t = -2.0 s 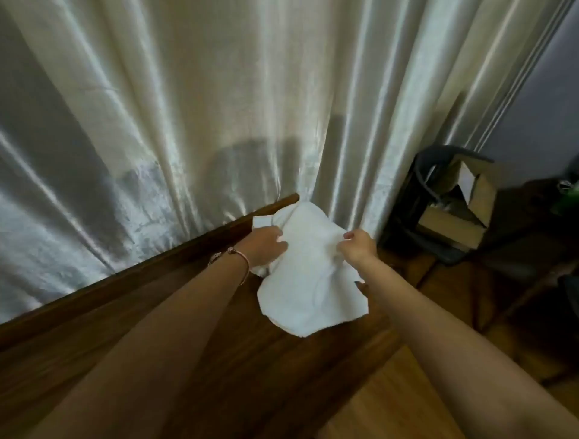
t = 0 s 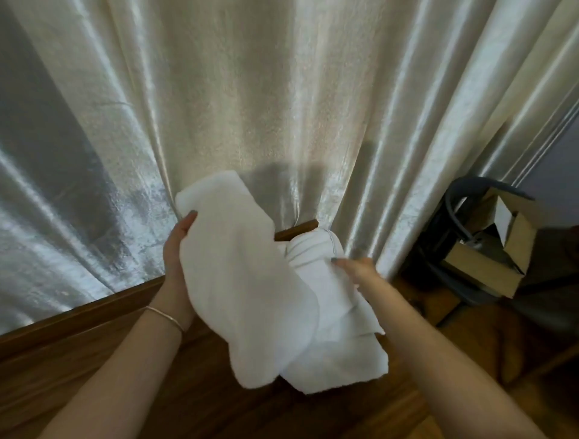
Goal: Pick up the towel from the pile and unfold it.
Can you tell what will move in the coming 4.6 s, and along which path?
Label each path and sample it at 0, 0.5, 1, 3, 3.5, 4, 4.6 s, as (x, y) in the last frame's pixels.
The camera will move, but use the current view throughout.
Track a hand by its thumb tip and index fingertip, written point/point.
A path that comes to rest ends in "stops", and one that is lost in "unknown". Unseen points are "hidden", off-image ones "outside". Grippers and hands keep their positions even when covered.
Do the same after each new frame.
white towel: (312, 246) (312, 246) (312, 246) hidden (250, 289) outside outside
crumpled white towel: hidden hidden (222, 295) (208, 375) (234, 371) outside outside
crumpled white towel: (333, 294) (321, 298) (380, 262) (238, 307) (208, 339) outside outside
right hand: (329, 260)/(349, 264) (281, 293)/(291, 265) (400, 223)/(399, 197) unknown

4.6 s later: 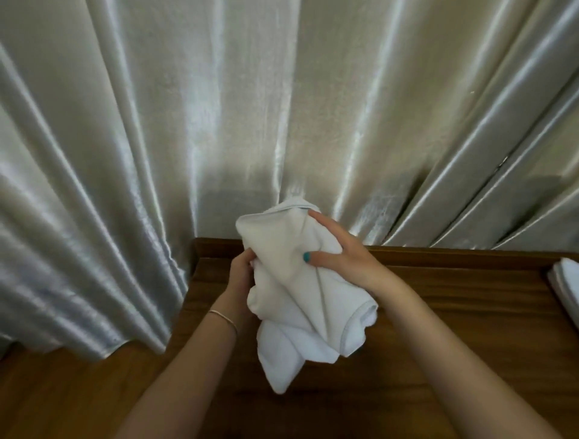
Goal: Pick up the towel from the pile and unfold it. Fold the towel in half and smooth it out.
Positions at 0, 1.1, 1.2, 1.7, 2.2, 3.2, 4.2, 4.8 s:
white towel: (303, 281) (255, 271) (255, 270) (254, 272) (257, 271) (440, 286) outside (460, 366)
crumpled white towel: (279, 358) hidden hidden hidden hidden (223, 241) stops
crumpled white towel: (259, 303) hidden hidden hidden (276, 278) stops
left hand: (264, 249)/(272, 263) (243, 259)/(243, 243) (244, 257)/(242, 241) (229, 258)/(211, 241) (263, 214)/(269, 213) (362, 252)/(358, 246) outside/(498, 319) (367, 290)/(363, 288)
right hand: (304, 254)/(308, 209) (249, 278)/(245, 260) (250, 275)/(246, 258) (241, 287)/(248, 244) (268, 236)/(279, 202) (532, 208)/(547, 223) outside (548, 295)/(540, 291)

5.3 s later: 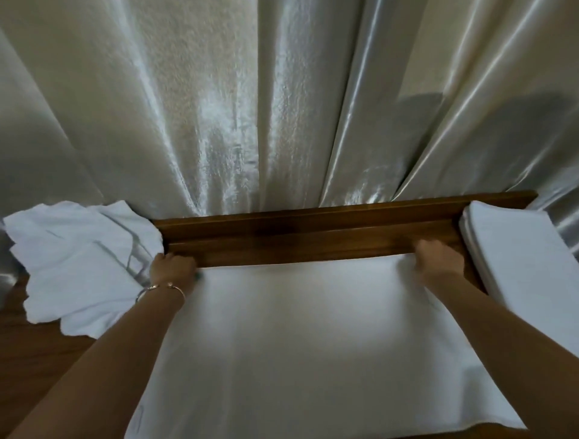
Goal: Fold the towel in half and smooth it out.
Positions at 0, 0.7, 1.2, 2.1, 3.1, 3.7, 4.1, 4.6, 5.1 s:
white towel: (312, 348) (319, 339) (324, 339) (331, 369) (339, 366) (340, 361) (342, 357) (306, 324) (280, 270)
left hand: (193, 264)/(190, 265) (178, 263)/(172, 262) (195, 252)/(188, 253) (319, 268)/(321, 258) (332, 271)/(338, 266) (310, 302)/(324, 301) (312, 309)/(328, 315) (212, 260)/(229, 260) (126, 152)/(145, 148)
right hand: (424, 259)/(420, 254) (426, 255)/(441, 242) (436, 257)/(446, 260) (339, 268)/(339, 258) (336, 283)/(336, 271) (342, 248)/(345, 238) (319, 261)/(330, 250) (364, 220)/(371, 233) (409, 198)/(410, 195)

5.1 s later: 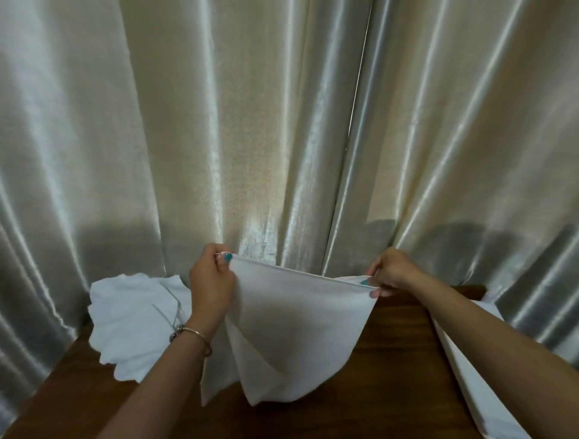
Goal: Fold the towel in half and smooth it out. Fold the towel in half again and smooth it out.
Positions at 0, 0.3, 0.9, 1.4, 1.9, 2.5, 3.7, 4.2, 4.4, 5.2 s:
white towel: (289, 326) (287, 309) (284, 305) (285, 304) (293, 323) (297, 415) (298, 410) (296, 414) (296, 415) (300, 424)
left hand: (220, 254)/(227, 252) (211, 245)/(222, 238) (199, 237)/(207, 234) (205, 250)/(209, 251) (213, 326)/(218, 326) (244, 435)/(251, 434) (270, 348)/(265, 338) (248, 369)/(241, 345) (247, 374)/(239, 357) (241, 365)/(234, 378)
right hand: (370, 285)/(369, 284) (386, 263)/(382, 248) (381, 246)/(369, 240) (353, 255)/(356, 246) (372, 327)/(364, 323) (371, 423)/(357, 413) (323, 345)/(328, 331) (320, 337)/(320, 330) (323, 340)/(326, 334) (335, 333)/(336, 336)

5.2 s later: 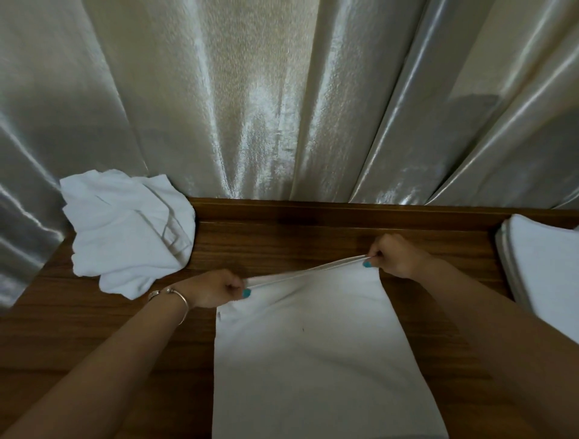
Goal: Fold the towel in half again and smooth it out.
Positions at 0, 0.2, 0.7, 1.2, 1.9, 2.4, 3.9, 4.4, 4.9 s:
white towel: (317, 358) (316, 356) (315, 353) (320, 300) (353, 289) (346, 285) (361, 281) (365, 279) (359, 276)
left hand: (247, 289)/(238, 302) (247, 291)/(240, 302) (238, 290)/(242, 287) (226, 222)/(233, 217) (285, 293)/(288, 291) (322, 306)/(325, 301) (329, 257)/(341, 255) (332, 255)/(353, 230) (330, 223)/(343, 229)
right hand: (368, 259)/(369, 262) (365, 257)/(369, 264) (371, 255)/(373, 261) (411, 209)/(421, 219) (466, 263)/(476, 270) (449, 266)/(454, 270) (410, 275)/(403, 263) (356, 244)/(356, 235) (357, 232)/(352, 232)

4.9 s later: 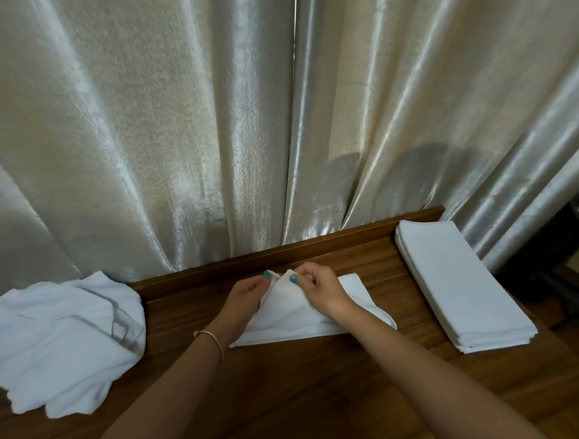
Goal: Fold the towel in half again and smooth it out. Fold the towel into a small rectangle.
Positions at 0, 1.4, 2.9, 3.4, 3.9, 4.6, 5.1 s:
white towel: (303, 312) (266, 305) (268, 334) (286, 360) (274, 347) stops
left hand: (269, 276)/(281, 278) (225, 222)/(233, 238) (104, 305)/(114, 336) (179, 301)/(181, 315) (236, 322)/(235, 302) (283, 375)/(281, 354) outside/(284, 407)
right hand: (292, 276)/(288, 278) (284, 282)/(284, 273) (366, 209)/(369, 216) (325, 256)/(328, 255) (285, 295)/(283, 274) (299, 356)/(291, 327) (353, 391)/(332, 364)

